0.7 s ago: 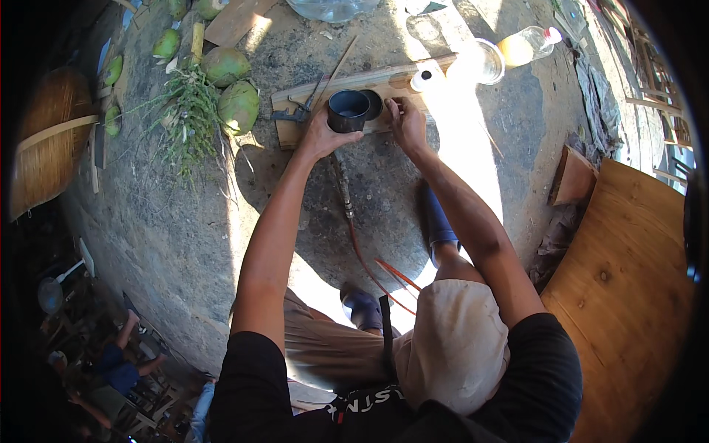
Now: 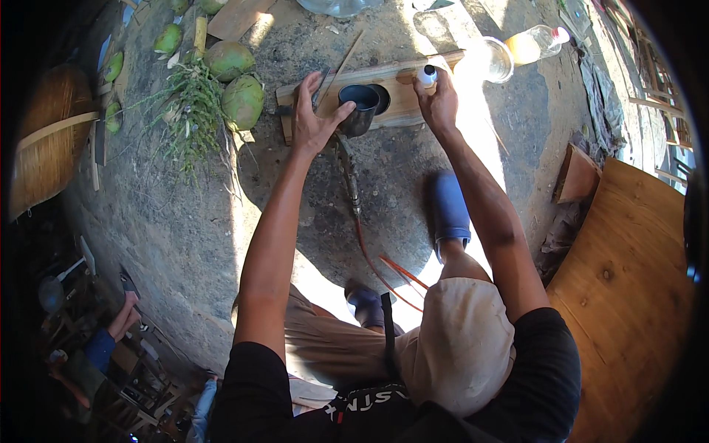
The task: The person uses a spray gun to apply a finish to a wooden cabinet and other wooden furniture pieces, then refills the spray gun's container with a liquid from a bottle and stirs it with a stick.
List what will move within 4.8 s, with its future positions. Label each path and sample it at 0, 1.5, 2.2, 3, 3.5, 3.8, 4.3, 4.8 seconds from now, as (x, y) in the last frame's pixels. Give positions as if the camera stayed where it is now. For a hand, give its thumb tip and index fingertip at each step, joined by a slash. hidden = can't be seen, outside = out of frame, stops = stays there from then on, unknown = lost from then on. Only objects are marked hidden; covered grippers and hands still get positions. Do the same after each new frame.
small white bottle: (427, 80) (389, 82) (384, 81) (398, 83) (393, 82) stops
small black bottle cap: (429, 70) (361, 96) (359, 94) (350, 93) (351, 91) (361, 90) stops
left hand: (354, 107)/(320, 72) (375, 103)/(366, 76) (373, 103)/(357, 66) (341, 98)/(358, 68) (353, 99)/(361, 62) (370, 99)/(358, 63) (374, 101)/(364, 75) (372, 101)/(359, 67)
right hand: (411, 81)/(425, 68) (409, 84)/(390, 63) (404, 81)/(383, 63) (404, 93)/(400, 68) (405, 92)/(399, 67) (409, 84)/(395, 61) stops

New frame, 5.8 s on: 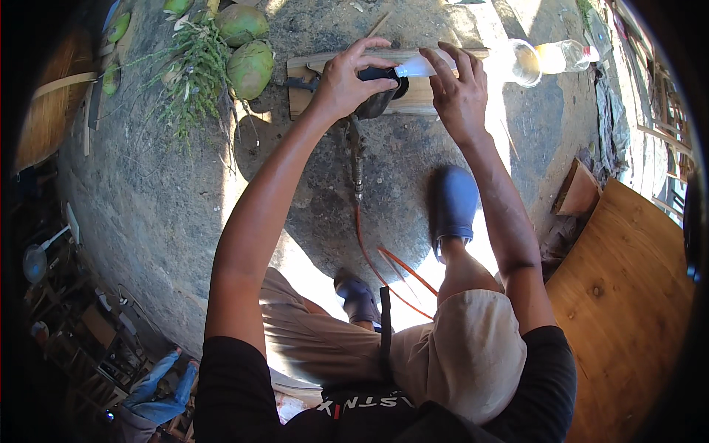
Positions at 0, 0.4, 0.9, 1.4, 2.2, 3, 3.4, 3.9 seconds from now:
spray gun with black cup: (372, 105) (372, 105) (372, 105) (372, 105) (368, 92) (373, 135) (367, 139) (340, 133)
small white bottle: (417, 68) (417, 68) (423, 68) (422, 76) (445, 74) stops
small black bottle cap: (381, 74) (381, 75) (389, 73) (399, 71) (453, 67) stops
thin wooden stirring stick: (507, 135) (507, 135) (507, 135) (507, 135) (501, 128) (470, 173) (359, 202) (372, 173)
left hand: (395, 84)/(388, 51) (396, 86)/(388, 46) (367, 75)/(403, 54) (405, 77)/(416, 43) (381, 113)/(356, 83) (390, 154)/(357, 99) (390, 158)/(353, 98) (373, 147)/(328, 94)
right hand: (436, 74)/(423, 50) (435, 75)/(423, 50) (427, 82)/(432, 54) (419, 89)/(426, 63) (463, 108)/(474, 98) (569, 183)/(553, 164) (466, 120)/(464, 119) (487, 126)/(472, 117)

